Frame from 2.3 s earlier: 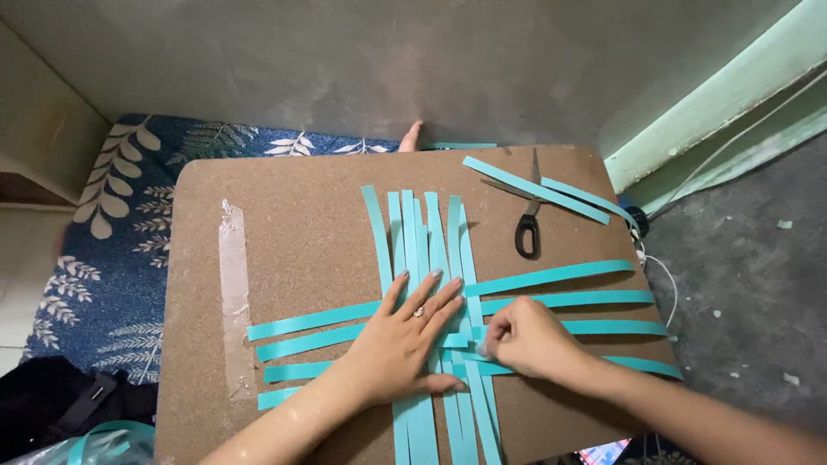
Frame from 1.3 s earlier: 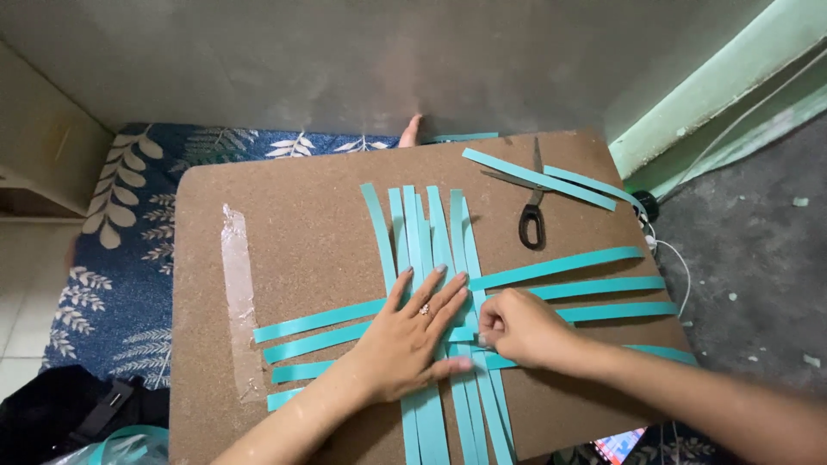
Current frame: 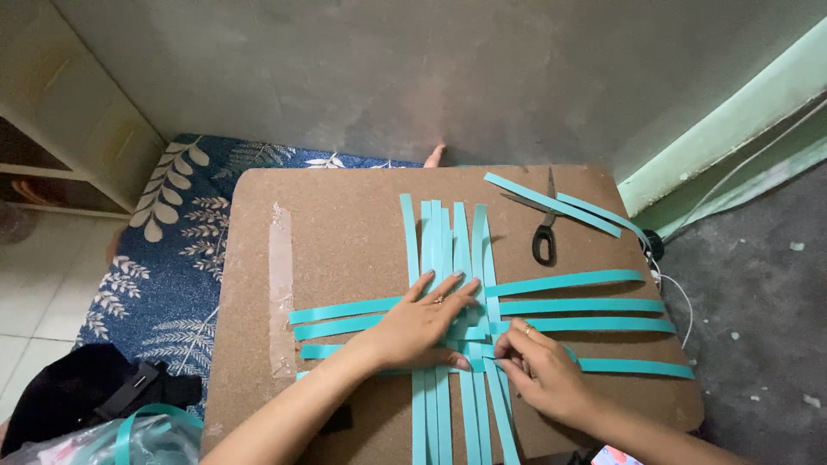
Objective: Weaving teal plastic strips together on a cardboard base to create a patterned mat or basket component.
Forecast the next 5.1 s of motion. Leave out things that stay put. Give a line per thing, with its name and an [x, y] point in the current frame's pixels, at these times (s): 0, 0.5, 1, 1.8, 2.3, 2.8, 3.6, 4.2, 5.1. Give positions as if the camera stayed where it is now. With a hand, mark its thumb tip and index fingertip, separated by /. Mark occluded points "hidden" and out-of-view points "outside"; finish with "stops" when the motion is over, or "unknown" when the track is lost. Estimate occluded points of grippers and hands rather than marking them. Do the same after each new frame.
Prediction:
teal plastic strip: [498, 336] [550, 350] [553, 340] [528, 342] [527, 340] [516, 335] [485, 350] [447, 282] [443, 280]
left hand: [468, 369]/[477, 285] [469, 366]/[477, 282] [470, 370]/[457, 320] [459, 368]/[467, 282] [454, 369]/[465, 286] [449, 383]/[459, 298] [468, 373]/[472, 376] [450, 300]/[425, 346] [437, 294]/[416, 326]
right hand: [502, 361]/[500, 361] [475, 361]/[474, 356] [470, 355]/[473, 339] [444, 359]/[460, 359] [450, 360]/[461, 358] [449, 360]/[447, 348] [465, 402]/[480, 355] [460, 394]/[473, 356] [445, 399]/[464, 343]

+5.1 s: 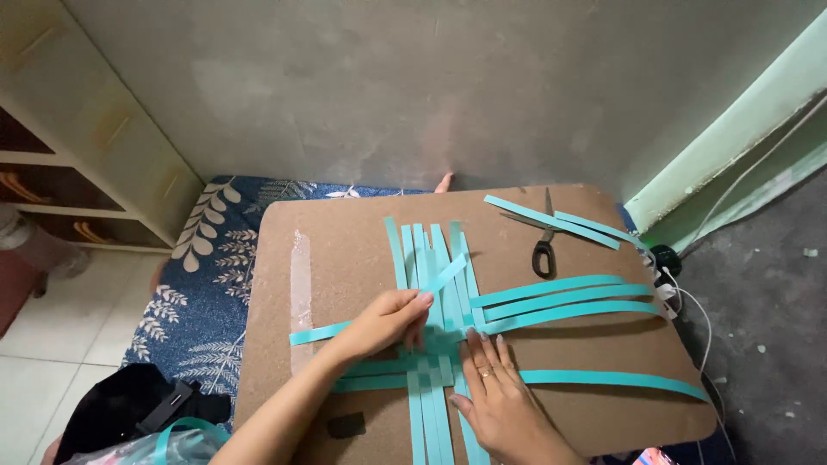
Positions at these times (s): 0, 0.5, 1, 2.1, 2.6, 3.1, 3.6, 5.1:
teal plastic strip: [437, 284] [378, 337] [370, 340] [360, 376] [357, 385] [346, 361] [361, 350] [385, 362]
left hand: [431, 296]/[414, 327] [432, 418]/[408, 346] [437, 359]/[413, 336] [426, 354]/[412, 361] [427, 355]/[398, 372] [412, 360]/[395, 362] [460, 434]/[457, 327] [405, 376]/[402, 313]
right hand: [446, 398]/[460, 343] [460, 380]/[457, 343] [443, 339]/[467, 340] [469, 350]/[478, 343] [483, 379]/[481, 353] [482, 385]/[479, 360] [482, 357]/[474, 313] [492, 381]/[469, 326]

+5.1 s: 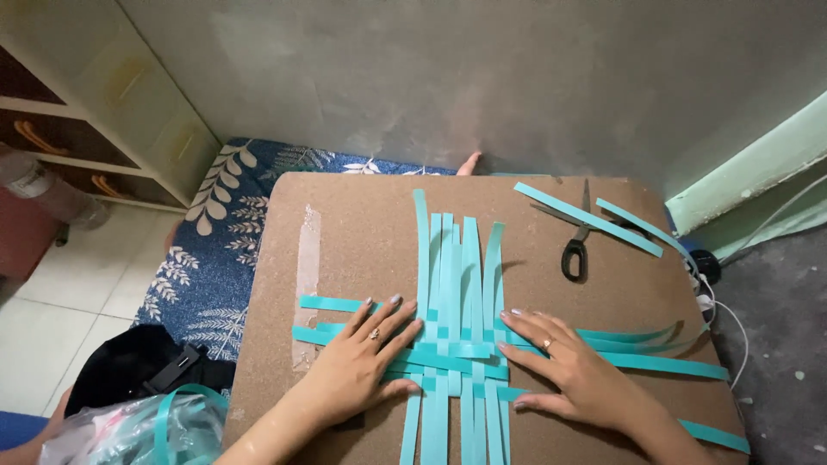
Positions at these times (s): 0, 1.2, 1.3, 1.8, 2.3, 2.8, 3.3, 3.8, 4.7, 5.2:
teal plastic strip: [452, 284] [452, 284] [452, 284] [452, 284] [452, 284] [464, 397] [450, 287] [454, 285] [459, 356] [456, 290]
left hand: [420, 389]/[421, 320] [422, 375]/[421, 320] [420, 375]/[421, 321] [425, 383]/[423, 314] [470, 395]/[453, 356] [452, 394]/[445, 368] [436, 389]/[451, 362] [435, 382]/[454, 354] [466, 389]/[453, 358] [463, 400]/[456, 352]
right hand: [514, 405]/[495, 343] [512, 388]/[493, 344] [512, 388]/[494, 345] [512, 394]/[492, 347] [456, 270]/[455, 218] [480, 460]/[458, 446] [447, 260]/[445, 227] [443, 263]/[450, 230] [476, 343]/[452, 322] [448, 236]/[472, 253]

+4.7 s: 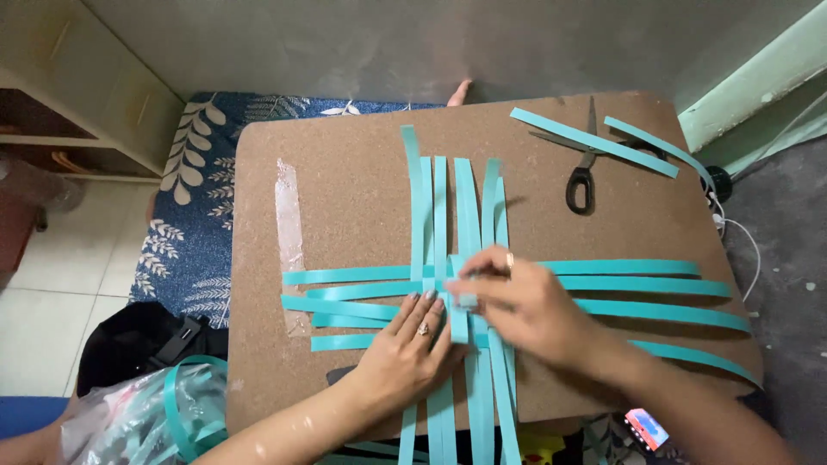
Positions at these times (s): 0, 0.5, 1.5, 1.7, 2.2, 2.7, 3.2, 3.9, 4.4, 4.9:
teal plastic strip: [457, 316] [451, 243] stops
teal plastic strip: [470, 220] [470, 220] [470, 225] [468, 222] [470, 225] [466, 236] [467, 235] [470, 224] [472, 228] [469, 290]
left hand: [468, 348]/[452, 317] [466, 359]/[454, 311] [467, 357]/[457, 310] [467, 356]/[455, 311] [467, 352]/[470, 312] [463, 354]/[468, 314] [463, 360]/[467, 320] stops
right hand: [474, 302]/[445, 284] [435, 184]/[463, 200] [452, 170]/[451, 169] [452, 172]/[455, 162] [473, 186]/[448, 156] [460, 229]/[458, 171] [458, 231]/[468, 160] [463, 221]/[473, 144] [476, 209]/[477, 165] [474, 289]/[454, 278]

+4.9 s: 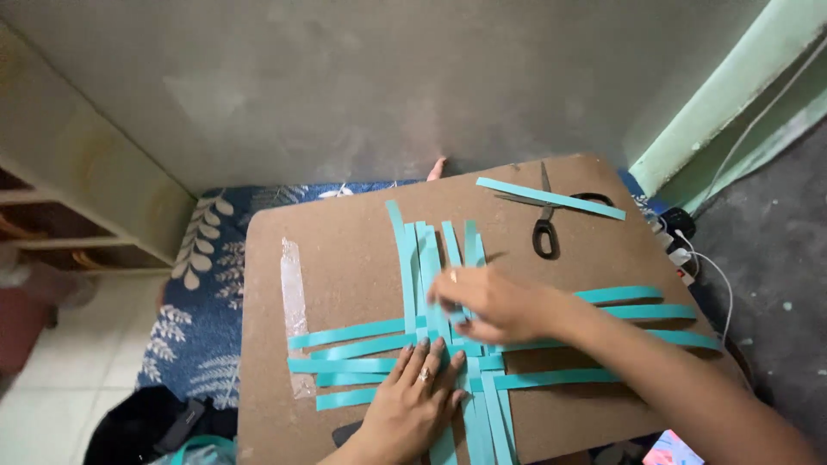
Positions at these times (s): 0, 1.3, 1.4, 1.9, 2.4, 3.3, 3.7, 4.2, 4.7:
teal plastic strip: [452, 323] [451, 331] [451, 330] [450, 335] [449, 343] [450, 352] [454, 355] [457, 404] [461, 405]
left hand: [462, 396]/[462, 356] [465, 387]/[448, 349] [461, 385]/[449, 367] [459, 385]/[440, 375] [462, 387]/[434, 378] [458, 393]/[433, 372] [448, 409]/[435, 372] [450, 398]/[446, 348] [455, 391]/[451, 346]
right hand: [456, 322]/[437, 313] [466, 304]/[462, 313] [473, 308]/[464, 321] [474, 310]/[465, 319] [473, 326]/[465, 332] [452, 337]/[446, 335] [440, 387]/[457, 366] outside/[450, 460] outside

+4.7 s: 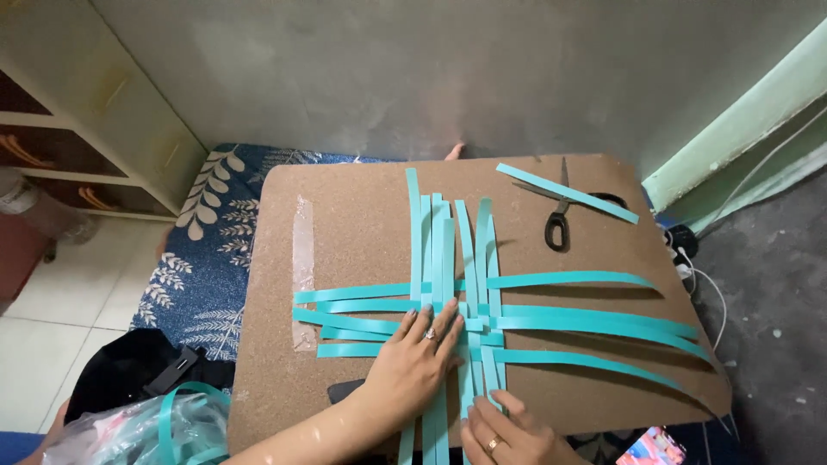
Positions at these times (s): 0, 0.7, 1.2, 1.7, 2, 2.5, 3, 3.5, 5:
teal plastic strip: [465, 375] [467, 364] [464, 300] [464, 225] [466, 229] [466, 229] [466, 229] [466, 229] [459, 225]
left hand: [461, 362]/[462, 318] [454, 363]/[460, 321] [446, 362]/[458, 324] [450, 358]/[457, 326] [447, 356]/[429, 288] [409, 348]/[405, 286] [433, 363]/[425, 270] [466, 357]/[457, 299] [460, 362]/[446, 297]
right hand: [454, 444]/[468, 429] [455, 394]/[474, 396] [471, 325]/[482, 328] [449, 215]/[475, 215] [515, 278]/[515, 261] [512, 359]/[496, 300] [509, 358]/[496, 302] [490, 253]/[473, 242] [446, 164]/[435, 167]

